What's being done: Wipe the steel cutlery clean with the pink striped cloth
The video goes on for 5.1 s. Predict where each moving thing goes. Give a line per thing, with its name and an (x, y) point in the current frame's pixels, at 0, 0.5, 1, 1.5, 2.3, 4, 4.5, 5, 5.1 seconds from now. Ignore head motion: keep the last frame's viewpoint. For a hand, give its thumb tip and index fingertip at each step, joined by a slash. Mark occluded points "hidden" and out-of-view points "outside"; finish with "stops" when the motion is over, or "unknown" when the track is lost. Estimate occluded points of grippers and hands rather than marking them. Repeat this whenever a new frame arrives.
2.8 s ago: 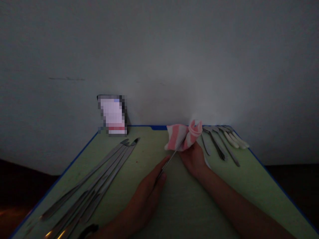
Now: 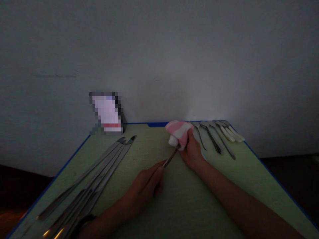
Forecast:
pink and white striped cloth: (179, 133) (175, 131) (174, 133) (179, 130) (176, 137) (168, 148) (197, 120) (200, 119) (191, 125)
steel table knife: (171, 158) (167, 153) (167, 152) (166, 151) (172, 159) (168, 161) (187, 152) (188, 150) (183, 152)
left hand: (163, 168)/(172, 166) (159, 164)/(166, 159) (157, 162)/(164, 162) (156, 162)/(163, 158) (167, 176)/(170, 161) (165, 168)/(164, 181) (171, 184)/(177, 194) (169, 181)/(175, 184) (169, 177)/(172, 184)
right hand: (190, 129)/(183, 128) (183, 133)/(182, 130) (183, 133)/(181, 132) (187, 132)/(186, 131) (186, 129)/(180, 128) (179, 139)/(174, 154) (211, 113)/(205, 129) (215, 113)/(204, 135) (204, 121)/(196, 142)

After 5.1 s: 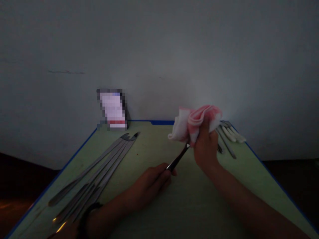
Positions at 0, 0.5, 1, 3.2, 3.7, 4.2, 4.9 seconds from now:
pink and white striped cloth: (194, 123) (173, 145) (163, 150) (184, 136) (175, 143) (179, 139) (200, 132)
steel table knife: (185, 149) (177, 153) (175, 147) (176, 164) (174, 162) (175, 161) (183, 162)
left hand: (171, 173)/(174, 179) (174, 181)/(173, 186) (167, 164)/(165, 187) (174, 174)/(173, 189) (170, 176)/(168, 184) (170, 173)/(168, 187) (174, 181)/(171, 186)
right hand: (207, 119)/(199, 140) (180, 139)/(179, 154) (167, 149)/(166, 160) (193, 131)/(182, 141) (185, 134)/(179, 146) (191, 131)/(184, 148) (205, 120)/(200, 127)

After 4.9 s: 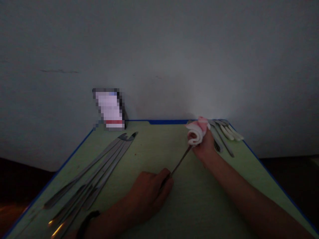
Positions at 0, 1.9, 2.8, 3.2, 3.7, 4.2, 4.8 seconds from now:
pink and white striped cloth: (198, 131) hidden (182, 141) (181, 141) (183, 138) (182, 140) (185, 140)
steel table knife: (181, 161) (174, 160) (176, 166) (175, 167) (179, 169) (177, 172) (182, 170)
left hand: (172, 180)/(169, 185) (170, 174)/(171, 179) (171, 189)/(168, 194) (171, 188)/(166, 195) (173, 203)/(179, 198) (177, 199)/(171, 201) outside/(169, 218)

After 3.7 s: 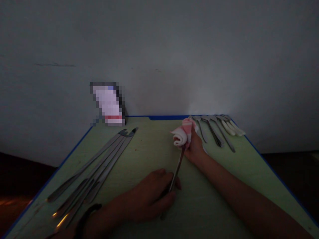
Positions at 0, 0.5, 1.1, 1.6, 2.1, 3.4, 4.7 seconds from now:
pink and white striped cloth: (183, 133) (182, 135) (185, 135) (184, 134) (182, 134) (177, 137) (170, 143)
steel table knife: (179, 164) (178, 167) (183, 165) (182, 162) (181, 156) (179, 147) (177, 142)
left hand: (173, 196)/(179, 192) (178, 193)/(171, 195) outside/(170, 211) (184, 198)/(171, 196) (176, 179)/(171, 190) (173, 168)/(176, 177) (170, 165)/(173, 179)
right hand: (191, 123)/(182, 129) (187, 124)/(182, 129) (191, 125)/(185, 129) (190, 125)/(184, 129) (188, 125)/(182, 129) (182, 128)/(180, 139) (166, 144)/(171, 146)

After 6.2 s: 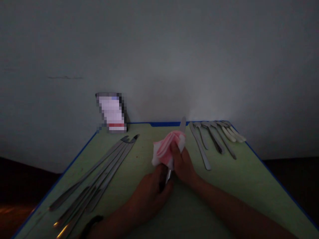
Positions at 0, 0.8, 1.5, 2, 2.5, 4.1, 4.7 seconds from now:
pink and white striped cloth: (168, 149) (189, 136) (178, 145) (169, 153) (187, 131) hidden (175, 159)
steel table knife: (174, 153) (180, 163) (176, 165) (174, 162) (179, 157) (149, 142) (191, 143)
left hand: (172, 181)/(170, 181) (174, 190)/(167, 199) (173, 186)/(170, 199) (168, 184)/(168, 194) (171, 174)/(174, 193) (150, 146)/(157, 152) (194, 142)/(194, 148)
right hand: (172, 144)/(168, 149) (200, 128)/(187, 134) unknown

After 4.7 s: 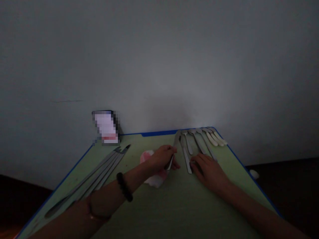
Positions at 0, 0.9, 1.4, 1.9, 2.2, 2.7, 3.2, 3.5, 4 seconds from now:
steel table knife: (174, 150) (177, 150) (180, 151) (180, 151) (181, 151) stops
left hand: (176, 149)/(176, 155) (180, 149)/(177, 158) (183, 150)/(179, 162) (181, 146)/(179, 160) (182, 146)/(180, 160) (184, 146)/(180, 159) (179, 147)/(179, 137) (182, 150)/(181, 139) (183, 148)/(178, 136)
right hand: (193, 165)/(191, 163) (189, 168)/(186, 160) (190, 168)/(187, 158) (190, 167)/(187, 158) (191, 168)/(187, 158) (191, 167)/(186, 157) (189, 173)/(186, 158) stops

